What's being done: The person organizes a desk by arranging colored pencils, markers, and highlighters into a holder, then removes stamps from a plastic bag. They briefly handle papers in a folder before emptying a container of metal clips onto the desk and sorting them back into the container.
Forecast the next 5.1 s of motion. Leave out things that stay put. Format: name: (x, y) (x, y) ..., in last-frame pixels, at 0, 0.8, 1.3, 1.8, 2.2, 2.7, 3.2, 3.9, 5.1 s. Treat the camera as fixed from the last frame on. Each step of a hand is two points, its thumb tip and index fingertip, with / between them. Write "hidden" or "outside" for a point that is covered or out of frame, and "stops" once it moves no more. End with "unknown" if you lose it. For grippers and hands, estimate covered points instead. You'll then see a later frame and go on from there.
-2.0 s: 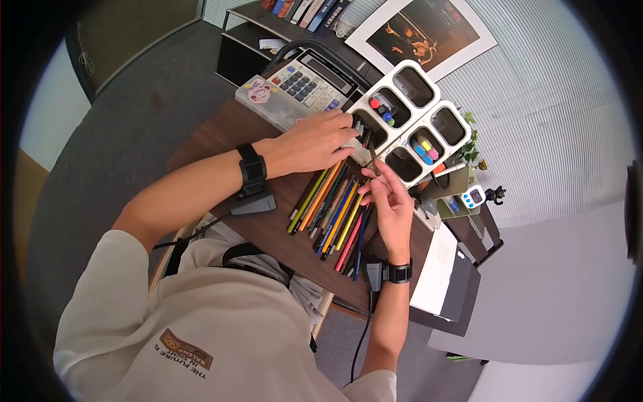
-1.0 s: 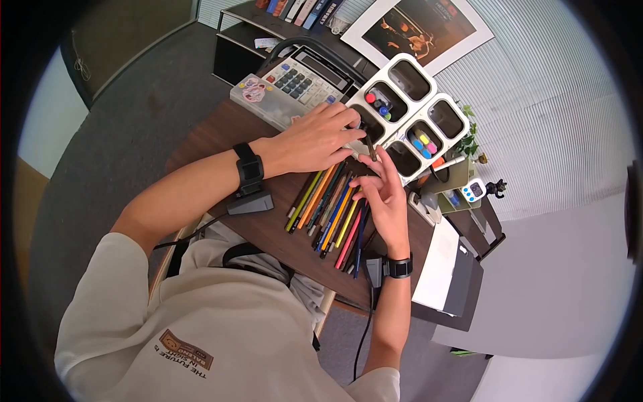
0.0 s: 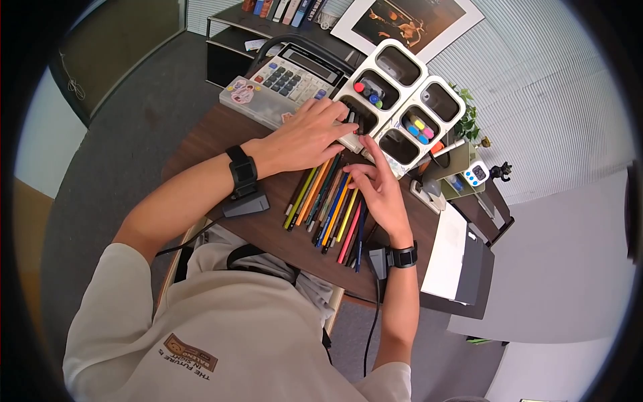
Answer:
left hand: (338, 150)/(354, 128) (336, 144)/(348, 123) (339, 134)/(349, 118) (342, 126)/(352, 117) (342, 125)/(350, 112) (334, 124)/(339, 111) (331, 124)/(336, 114) (335, 125)/(338, 116) (336, 122)/(340, 111)
right hand: (354, 172)/(368, 137) (357, 172)/(366, 141) (365, 175)/(374, 144) (365, 177)/(372, 150) (367, 177)/(373, 151) (359, 151)/(368, 132) (353, 135)/(358, 126) (352, 132)/(356, 123) (330, 219)/(326, 211)

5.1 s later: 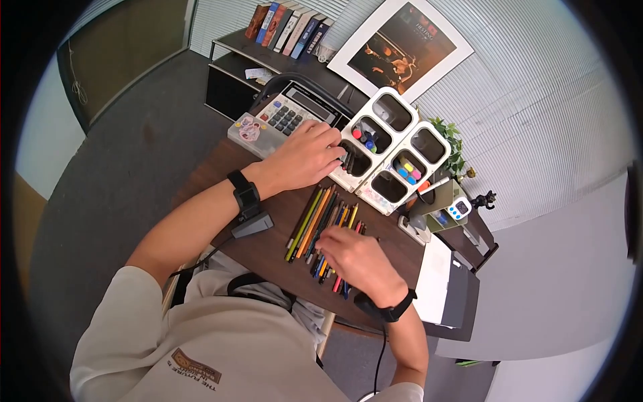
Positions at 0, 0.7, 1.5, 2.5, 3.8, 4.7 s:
grey marker pen: (330, 225) (331, 223) (349, 172) hidden hidden hidden
navy blue pencil: (346, 265) (346, 265) (346, 265) (346, 265) (346, 265) (360, 212)
dark brown pencil with grey end: hidden hidden hidden (363, 265) (350, 262) (350, 262)
bunch of colored pencils: (316, 227) (316, 227) (316, 227) (316, 227) (333, 240) (332, 240)
left hand: (335, 165)/(339, 155) (329, 164)/(332, 157) (329, 169)/(337, 158) (343, 196)/(315, 188) (340, 246)/(334, 239) (343, 246)/(364, 242)
right hand: (328, 253)/(325, 246) (332, 256)/(325, 246) (356, 183)/(356, 174) (388, 233)/(389, 248) (354, 242)/(362, 260) (363, 215)/(359, 235)

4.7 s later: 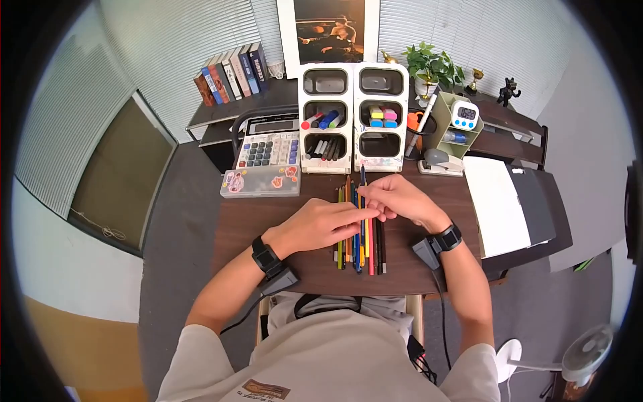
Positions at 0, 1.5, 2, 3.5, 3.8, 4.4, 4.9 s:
navy blue pencil: (364, 186) (361, 168) (358, 157) stops
dark brown pencil with grey end: (383, 244) (383, 244) (383, 244) (379, 235) (399, 223) (383, 240) (364, 188)
black pencil: (379, 246) (379, 246) (379, 246) (379, 246) (393, 224) stops
left hand: (357, 230)/(373, 215) (315, 174)/(312, 159) (312, 173)/(312, 157) (326, 186)/(335, 178) (331, 192)/(338, 183) (346, 214)/(356, 202) (333, 189)/(333, 178)
right hand: (360, 189)/(370, 209) (371, 189)/(360, 182) (371, 179)/(363, 169) (378, 211)/(393, 206) (382, 208)/(394, 203) (360, 214)/(363, 222) (413, 189)/(383, 194)

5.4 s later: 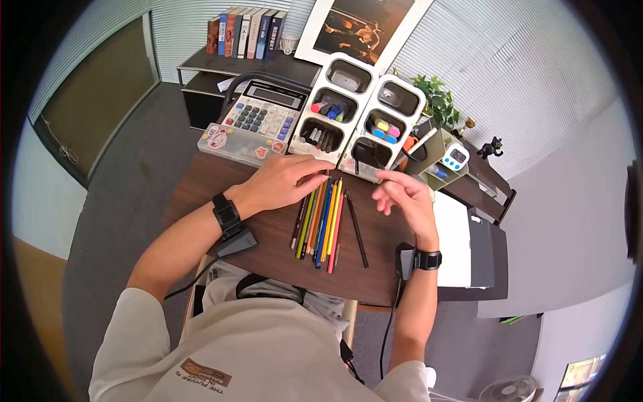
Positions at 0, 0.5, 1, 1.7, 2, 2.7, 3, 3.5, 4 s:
black pencil: (358, 231) (358, 231) (358, 231) (360, 230) (356, 232) (366, 185) (375, 165) (367, 164) (365, 162)
left hand: (320, 179)/(330, 167) (322, 180)/(333, 168) (321, 179)/(331, 171) (320, 181)/(326, 175) (324, 196)/(337, 186) (322, 174)/(332, 161) (320, 176)/(332, 163) stops
right hand: (388, 184)/(374, 174) (362, 180)/(355, 162) (370, 174)/(358, 163) (354, 214)/(363, 214) (349, 213)/(350, 216) (410, 198)/(376, 191) (398, 178)/(385, 171) (373, 176)/(368, 162) (374, 174)/(373, 162)

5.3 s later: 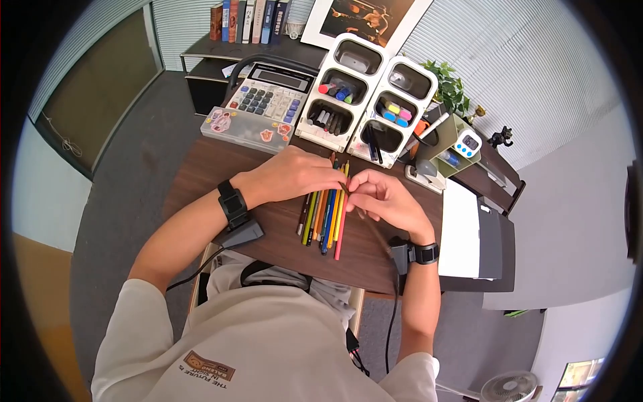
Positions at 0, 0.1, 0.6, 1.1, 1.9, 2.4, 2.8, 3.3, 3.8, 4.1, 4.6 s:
dark pencil with grey end: (370, 221) (375, 198) (390, 150) (381, 150) (376, 150) (378, 149) (378, 149) (378, 149) (378, 149) (378, 149) hidden
pink pencil: (341, 225) (341, 225) (341, 225) (341, 225) (341, 225) (341, 225) (341, 225) (369, 214) (376, 193) (382, 171) (388, 146)
left hand: (332, 189)/(338, 180) (333, 175)/(338, 165) (327, 157)/(337, 144) (329, 159)/(340, 149) (328, 159)/(337, 151) (328, 161)/(334, 154) (328, 162)/(332, 157) (331, 175)/(337, 168) (331, 172)/(337, 161) (332, 159)/(338, 147) (329, 161)/(340, 149)
right hand: (351, 201)/(349, 192) (368, 199)/(356, 191) (436, 180)/(405, 163) (393, 156)/(381, 149) (384, 158)/(369, 147) (359, 191)/(365, 190) (351, 197)/(360, 192) (358, 197)/(365, 191) (386, 189)/(367, 180) (436, 187)/(393, 177) (396, 162)/(385, 154)

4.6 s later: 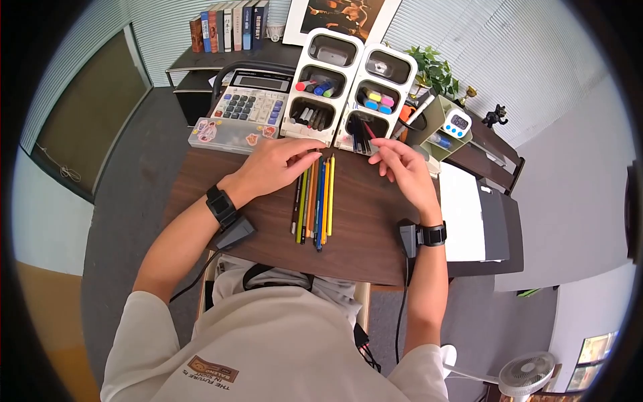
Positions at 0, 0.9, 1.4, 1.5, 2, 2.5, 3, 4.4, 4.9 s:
light yellow pencil: (331, 196) (331, 197) (345, 191) (346, 192) (348, 197) (350, 168) (380, 134) (369, 137) (369, 137)
reddish-brown pencil with grey end: hidden (326, 209) (339, 196) (335, 198) (335, 198) (335, 198) (335, 198) (346, 183) (344, 175)
left hand: (314, 157)/(323, 144) (313, 157)/(322, 146) (313, 160)/(320, 154) (313, 161)/(318, 154) (317, 176)/(327, 166) (314, 160)/(318, 149) (314, 158)/(324, 142) (316, 172)/(326, 161) (313, 162)/(318, 151)
right hand: (383, 150)/(372, 143) (332, 202)/(330, 197) (342, 189)/(352, 181) (344, 190)/(357, 187) (348, 190)/(353, 189) (393, 178)/(358, 171) (396, 145)/(387, 143) (353, 190)/(358, 188) (364, 177)/(342, 171)

